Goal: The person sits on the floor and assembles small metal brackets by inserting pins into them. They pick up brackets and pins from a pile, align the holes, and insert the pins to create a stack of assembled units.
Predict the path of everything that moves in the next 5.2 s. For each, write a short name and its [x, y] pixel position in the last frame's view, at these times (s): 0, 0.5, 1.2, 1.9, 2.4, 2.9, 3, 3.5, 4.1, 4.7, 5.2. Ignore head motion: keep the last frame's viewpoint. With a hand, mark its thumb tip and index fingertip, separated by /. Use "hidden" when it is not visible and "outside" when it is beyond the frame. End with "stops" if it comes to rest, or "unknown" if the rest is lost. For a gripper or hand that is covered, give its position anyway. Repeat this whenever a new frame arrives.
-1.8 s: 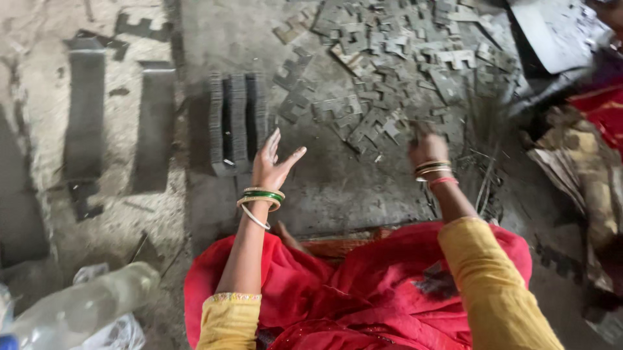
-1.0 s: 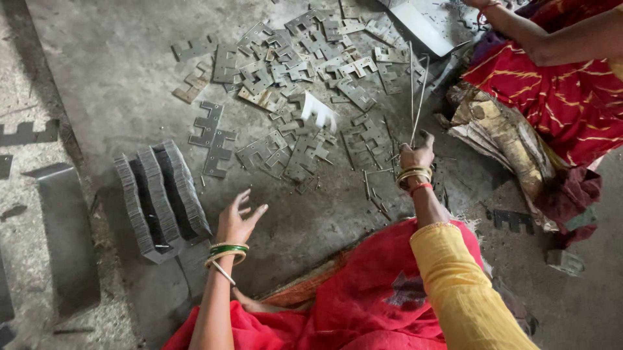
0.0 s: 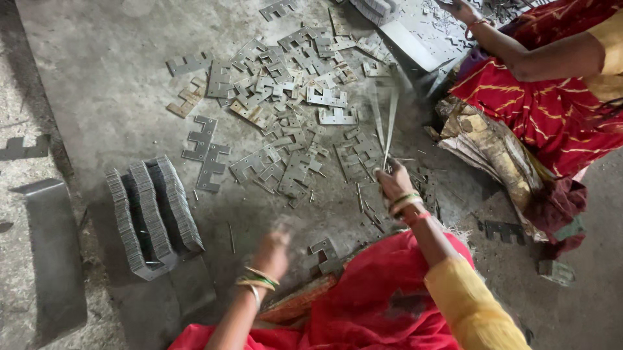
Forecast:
bent wire hook tool: [386, 126] [369, 75] [326, 7] [322, 63] [341, 41] [327, 23] [328, 23] [318, 19] [320, 12] [332, 3] [331, 2]
pile of notched metal plates: [287, 112] [287, 112] [270, 101] [275, 93] [276, 97] [270, 94] [269, 95] [270, 94] [268, 93] [275, 92] [271, 97]
left hand: [295, 243]/[295, 223] [309, 280]/[323, 257] [300, 261]/[300, 245] [299, 274]/[299, 253] [301, 272]/[302, 250] [299, 272]/[299, 252] [298, 271]/[299, 250] [298, 270]/[299, 250] [298, 266]/[298, 249] [299, 273]/[299, 257] [292, 262]/[290, 244]
right hand: [379, 168]/[388, 156] [360, 115]/[369, 109] [329, 42]/[334, 40] [345, 123]/[351, 109] [345, 84]/[355, 82] [326, 56]/[339, 49] [326, 55]/[339, 49] [322, 51]/[333, 46] [316, 25]/[328, 27] [339, 34]/[344, 35] [333, 25]/[339, 24]

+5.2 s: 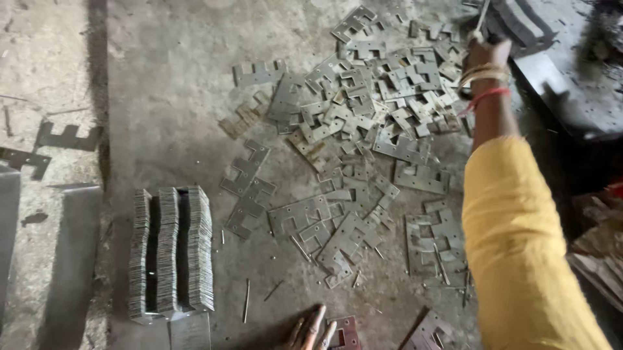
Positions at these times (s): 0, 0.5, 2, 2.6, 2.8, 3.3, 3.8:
bent wire hook tool: [482, 17] [450, 83] [488, 222] [540, 140] [531, 83] [397, 45] [413, 128]
pile of notched metal plates: [355, 136] [355, 139] [352, 186] [363, 175] [370, 166] [354, 168] [324, 203]
left hand: [324, 340]/[329, 317] [328, 339]/[335, 309] [328, 348]/[346, 299] [325, 349]/[339, 302] outside/[336, 302] outside/[332, 299] [319, 348]/[332, 299]
right hand: [470, 44]/[478, 43] [457, 148]/[455, 127] [499, 307]/[514, 278] [519, 196]/[542, 184] [499, 130]/[519, 129] [398, 104]/[406, 98] [426, 201]/[433, 175]

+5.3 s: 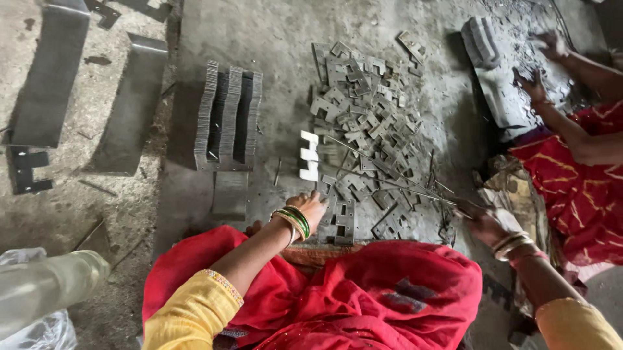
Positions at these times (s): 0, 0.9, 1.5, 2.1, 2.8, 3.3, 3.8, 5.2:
bent wire hook tool: [389, 178] [412, 105] [451, 154] [465, 161] [459, 168] stops
pile of notched metal plates: [370, 136] [365, 146] [368, 160] stops
notched metal bracket plate: hidden hidden [335, 217] [335, 217] [335, 217] [335, 217] [339, 213] [304, 182]
left hand: [310, 232]/[325, 199] [313, 234]/[322, 200] [316, 237]/[321, 198] [335, 219]/[325, 191] [332, 215]/[324, 193] [340, 213]/[332, 198] [334, 218]/[334, 200] [309, 184]/[295, 169]
right hand: [462, 222]/[452, 200] [406, 128]/[408, 130] [447, 207]/[460, 195] [455, 212]/[463, 202] [414, 225]/[404, 218] [416, 221]/[411, 219] [397, 222]/[408, 214] [351, 199]/[352, 184]

